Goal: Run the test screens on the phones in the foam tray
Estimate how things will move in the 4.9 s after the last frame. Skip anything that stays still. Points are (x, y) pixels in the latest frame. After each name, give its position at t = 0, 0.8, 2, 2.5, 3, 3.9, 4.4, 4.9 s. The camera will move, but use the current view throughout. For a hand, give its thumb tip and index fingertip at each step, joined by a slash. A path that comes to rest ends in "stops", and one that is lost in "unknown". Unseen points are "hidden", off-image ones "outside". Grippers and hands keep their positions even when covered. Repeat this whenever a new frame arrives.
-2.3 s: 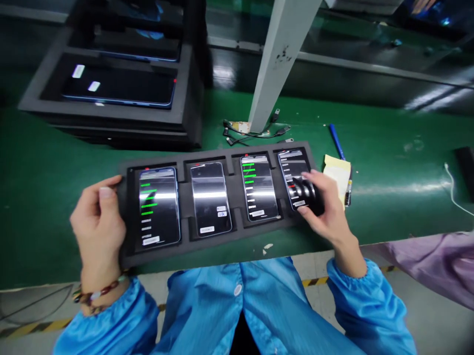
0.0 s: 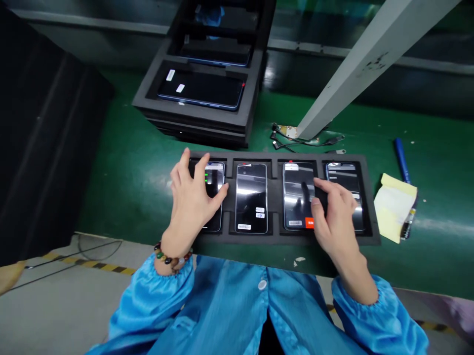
left hand: (224, 186)/(209, 157) (216, 179)/(211, 157) (199, 186)/(182, 156) (216, 179)/(212, 152) (203, 180)/(183, 154) (177, 187)/(178, 176) (193, 202)/(179, 177) (190, 191)/(190, 174)
right hand: (314, 200)/(311, 181) (298, 200)/(301, 189) (302, 202)/(304, 185) (303, 200)/(303, 184) (305, 202)/(306, 185) (305, 214)/(291, 203) (307, 213)/(295, 204) (308, 210)/(300, 193)

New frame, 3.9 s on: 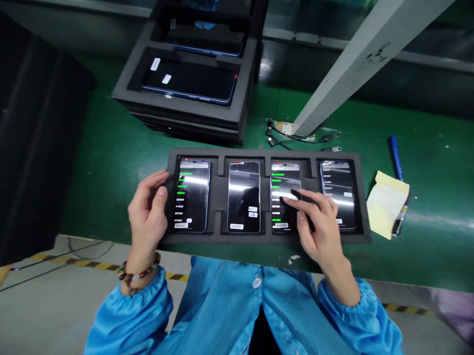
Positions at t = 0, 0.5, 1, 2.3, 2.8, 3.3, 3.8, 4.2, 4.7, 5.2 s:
left hand: (167, 186)/(169, 175) (185, 202)/(170, 176) (181, 191)/(182, 173) (194, 170)/(199, 159) (193, 171)/(200, 158) (193, 172)/(198, 157) (197, 175)/(198, 158) (192, 173)/(181, 148) (188, 185)/(181, 161) (207, 189)/(187, 157)
right hand: (301, 213)/(287, 202) (303, 212)/(291, 203) (304, 208)/(296, 191) (309, 197)/(297, 185) (310, 197)/(298, 188) (310, 199)/(297, 187) (301, 204)/(290, 185) (353, 208)/(345, 195) (305, 225)/(293, 213) (306, 222)/(295, 212)

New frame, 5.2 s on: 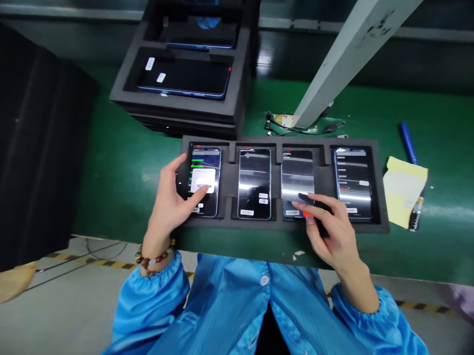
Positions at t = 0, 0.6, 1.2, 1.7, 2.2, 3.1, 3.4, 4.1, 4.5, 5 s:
right hand: (309, 216)/(297, 206) (370, 208)/(364, 193) (386, 203)/(388, 187) (379, 199)/(378, 178) (309, 219)/(295, 211) (311, 209)/(301, 192) (311, 215)/(297, 205) (314, 207)/(302, 195) (318, 206)/(306, 193) (324, 207)/(310, 196)

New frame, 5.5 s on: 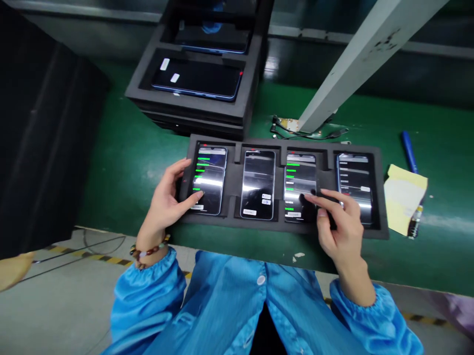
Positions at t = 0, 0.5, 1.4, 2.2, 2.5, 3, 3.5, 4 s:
left hand: (204, 194)/(189, 162) (196, 183)/(189, 160) (199, 183)/(189, 160) (192, 180)/(202, 171) (191, 180)/(200, 169) (190, 181)/(192, 164) (201, 193)/(193, 165) (200, 183)/(189, 159)
right hand: (321, 211)/(309, 198) (321, 211)/(308, 197) (320, 207)/(308, 194) (319, 209)/(306, 197) (318, 213)/(304, 203) (317, 213)/(303, 204) (351, 212)/(343, 198) (400, 217)/(390, 206)

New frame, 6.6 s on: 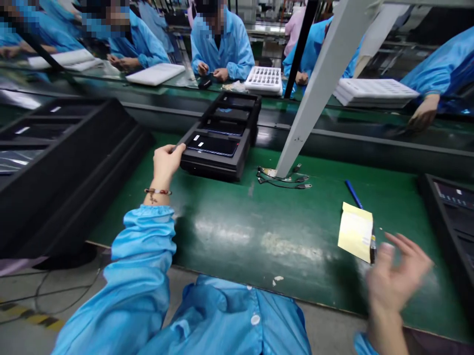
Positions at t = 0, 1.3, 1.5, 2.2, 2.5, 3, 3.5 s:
black foam tray with four phones: (224, 125) (250, 217) (253, 214) (257, 211) stops
left hand: (183, 144)/(182, 148) (180, 208)/(180, 211) (190, 211)/(182, 192) (218, 204)/(214, 187) (221, 200)/(212, 186) (222, 200)/(210, 187) (222, 203)/(215, 191)
right hand: (385, 245)/(387, 230) (325, 234)/(323, 220) (326, 230)/(326, 217) (264, 229)/(267, 215) (256, 232)/(265, 216) (257, 231)/(268, 214) (263, 235)/(274, 223)

